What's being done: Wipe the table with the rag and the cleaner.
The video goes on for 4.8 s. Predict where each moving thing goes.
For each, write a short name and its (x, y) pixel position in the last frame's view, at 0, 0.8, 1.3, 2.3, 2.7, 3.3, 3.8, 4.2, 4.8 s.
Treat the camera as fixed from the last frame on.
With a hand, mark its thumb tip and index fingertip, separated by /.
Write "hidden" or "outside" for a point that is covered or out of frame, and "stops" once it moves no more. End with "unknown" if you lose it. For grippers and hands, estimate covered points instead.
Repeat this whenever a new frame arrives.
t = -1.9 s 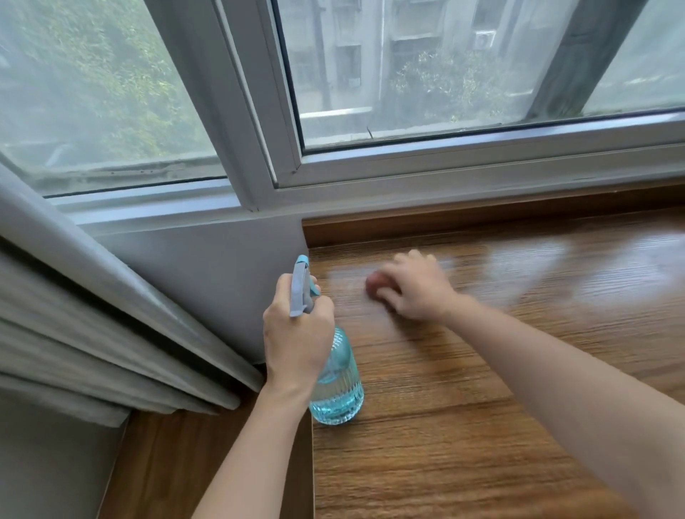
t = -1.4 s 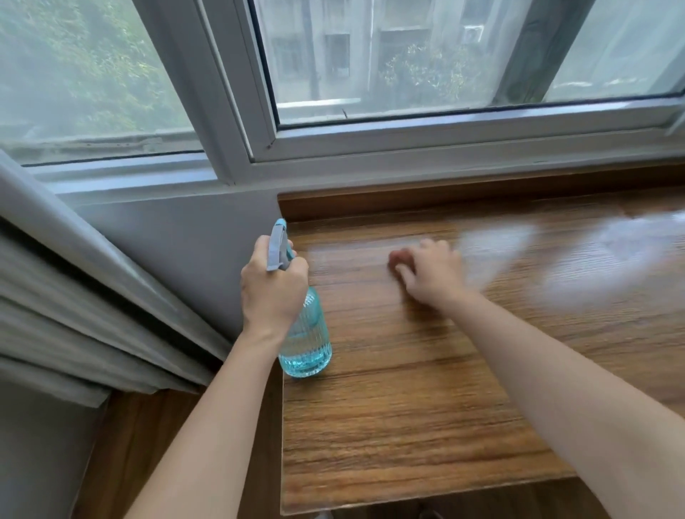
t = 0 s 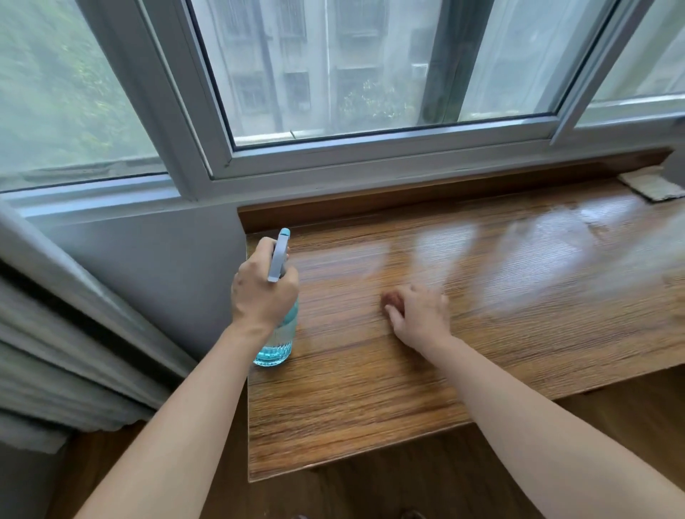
teal spray bottle: (276, 321) (502, 311) (575, 280) (582, 185) (578, 176) (579, 168) stops
reddish-brown rag: (394, 301) (580, 289) (635, 275) (655, 195) (653, 190) (669, 193) (664, 193) (671, 192) (648, 201)
left hand: (282, 266)/(282, 259) (538, 258)/(542, 243) (617, 232)/(619, 219) (605, 146)/(601, 136) (605, 135)/(584, 130) outside/(668, 181) outside/(677, 190) outside/(679, 177) (653, 198)/(648, 175)
right hand: (387, 307)/(392, 298) (583, 292)/(584, 274) (644, 272)/(639, 255) (663, 196)/(669, 186) (667, 195)/(680, 184) outside outside outside (680, 170)/(679, 172)

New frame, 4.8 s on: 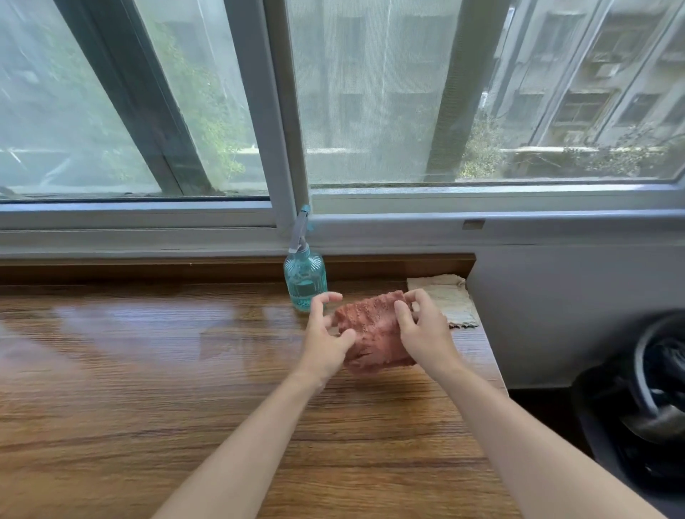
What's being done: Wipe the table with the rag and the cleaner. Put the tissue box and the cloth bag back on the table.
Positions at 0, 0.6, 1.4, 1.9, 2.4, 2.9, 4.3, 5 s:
teal spray bottle: (305, 270) (305, 270) (305, 270) (322, 267) (333, 272) stops
reddish-brown rag: (372, 331) (381, 306) stops
left hand: (355, 333)/(345, 301) (374, 303)/(372, 283) (333, 300)/(325, 294) (342, 288)/(308, 268) (403, 368)/(393, 350) (524, 434)/(519, 407) outside outside
right hand: (398, 300)/(397, 303) (392, 308)/(394, 290) (381, 313)/(378, 300) (378, 326)/(374, 301) (422, 352)/(415, 330) (592, 493)/(594, 459) outside outside

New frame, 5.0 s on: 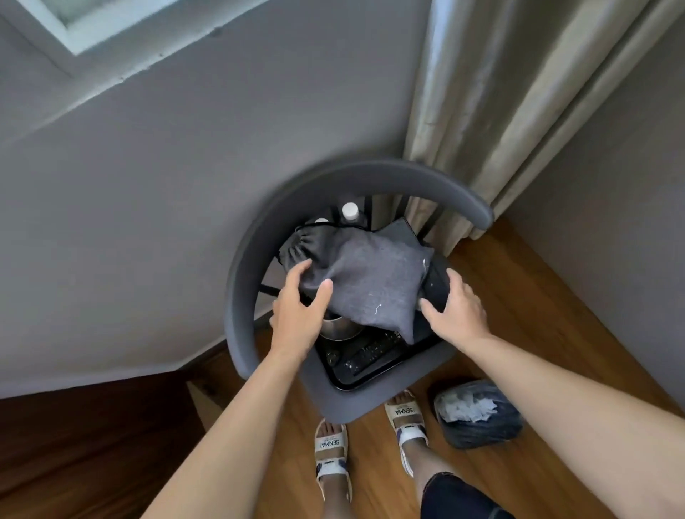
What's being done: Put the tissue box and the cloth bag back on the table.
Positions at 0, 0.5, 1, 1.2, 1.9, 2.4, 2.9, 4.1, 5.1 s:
gray drawstring cloth bag: (364, 275) (369, 275) (330, 246) (119, 265) hidden hidden hidden hidden outside
black tissue box: (426, 284) (427, 292) (438, 262) (362, 241) outside hidden outside outside outside
left hand: (332, 278)/(314, 258) (331, 283)/(325, 245) (273, 265)/(214, 195) outside unknown
right hand: (422, 301)/(448, 272) (427, 298)/(441, 272) (460, 279)/(474, 240) (389, 261)/(395, 208) unknown

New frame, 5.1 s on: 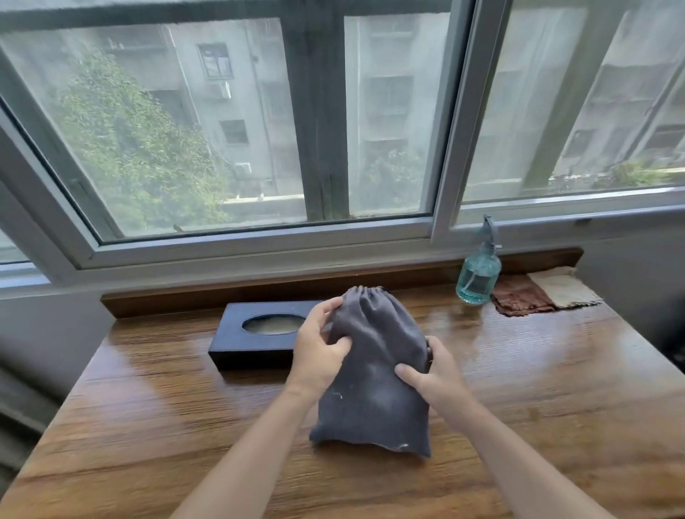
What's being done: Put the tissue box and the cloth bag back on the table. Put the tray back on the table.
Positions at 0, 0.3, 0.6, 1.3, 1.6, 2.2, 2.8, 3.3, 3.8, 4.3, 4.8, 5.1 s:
gray drawstring cloth bag: (375, 372) (389, 371) (397, 373) (414, 351) stops
black tissue box: (271, 333) (271, 333) (287, 335) (303, 335) stops
left hand: (350, 339)/(346, 302) (313, 349)/(301, 319) (314, 354)/(311, 327) (426, 373)/(425, 342) (502, 400)/(501, 378) outside outside outside outside outside outside outside
right hand: (396, 369)/(406, 349) (414, 361)/(417, 341) (418, 365)/(418, 325) (452, 390)/(451, 367) (584, 444)/(583, 421) outside outside outside outside outside outside outside

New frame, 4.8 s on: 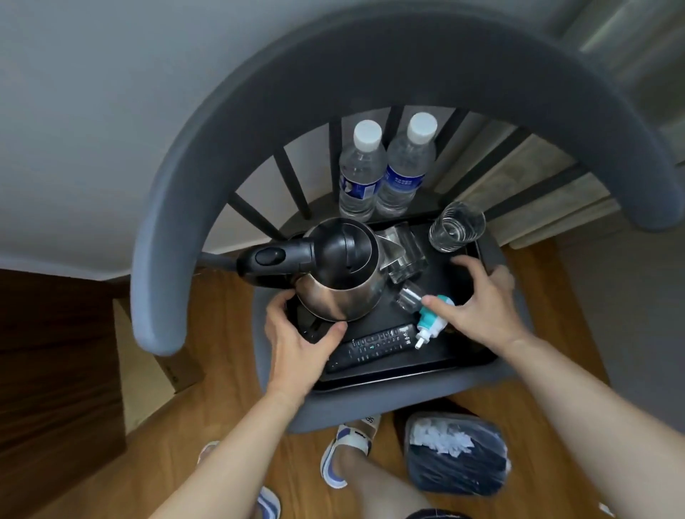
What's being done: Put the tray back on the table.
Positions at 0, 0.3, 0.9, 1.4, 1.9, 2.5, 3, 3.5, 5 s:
black tray with kettle, glasses and remote: (387, 303) (398, 307) (448, 373) hidden hidden hidden hidden hidden hidden
left hand: (344, 327)/(296, 293) (358, 335)/(301, 295) (353, 477)/(195, 359) unknown
right hand: (423, 301)/(450, 261) (435, 307)/(463, 263) (573, 405)/(627, 307) unknown

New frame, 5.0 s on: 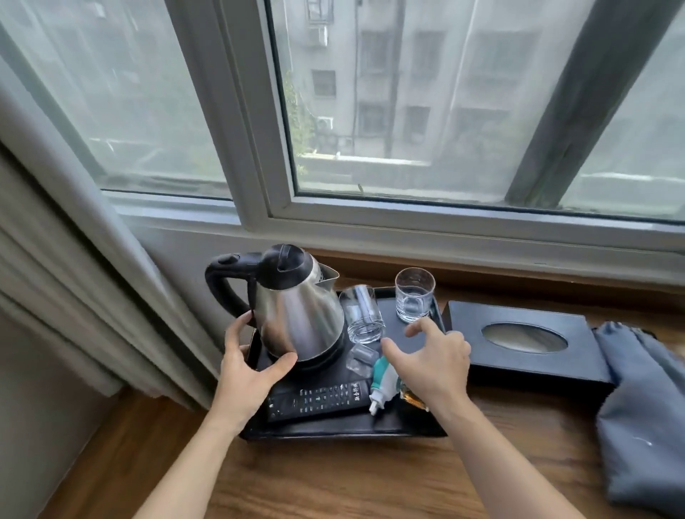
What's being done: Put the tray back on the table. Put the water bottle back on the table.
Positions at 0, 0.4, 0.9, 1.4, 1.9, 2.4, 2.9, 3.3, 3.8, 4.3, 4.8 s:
black tray with kettle, glasses and remote: (346, 366) (347, 354) (354, 342) (355, 340) (343, 332) (343, 332) (343, 332) hidden hidden hidden hidden
left hand: (294, 359)/(254, 314) (291, 332)/(259, 289) (300, 319)/(269, 278) (302, 320)/(272, 278) (331, 324)/(322, 299) (488, 431)/(495, 395) outside outside outside outside outside
right hand: (384, 339)/(406, 336) (371, 331)/(390, 330) (377, 321)/(396, 321) (379, 323)/(395, 325) (389, 348)/(406, 331) (531, 458)/(549, 445) outside outside outside outside outside

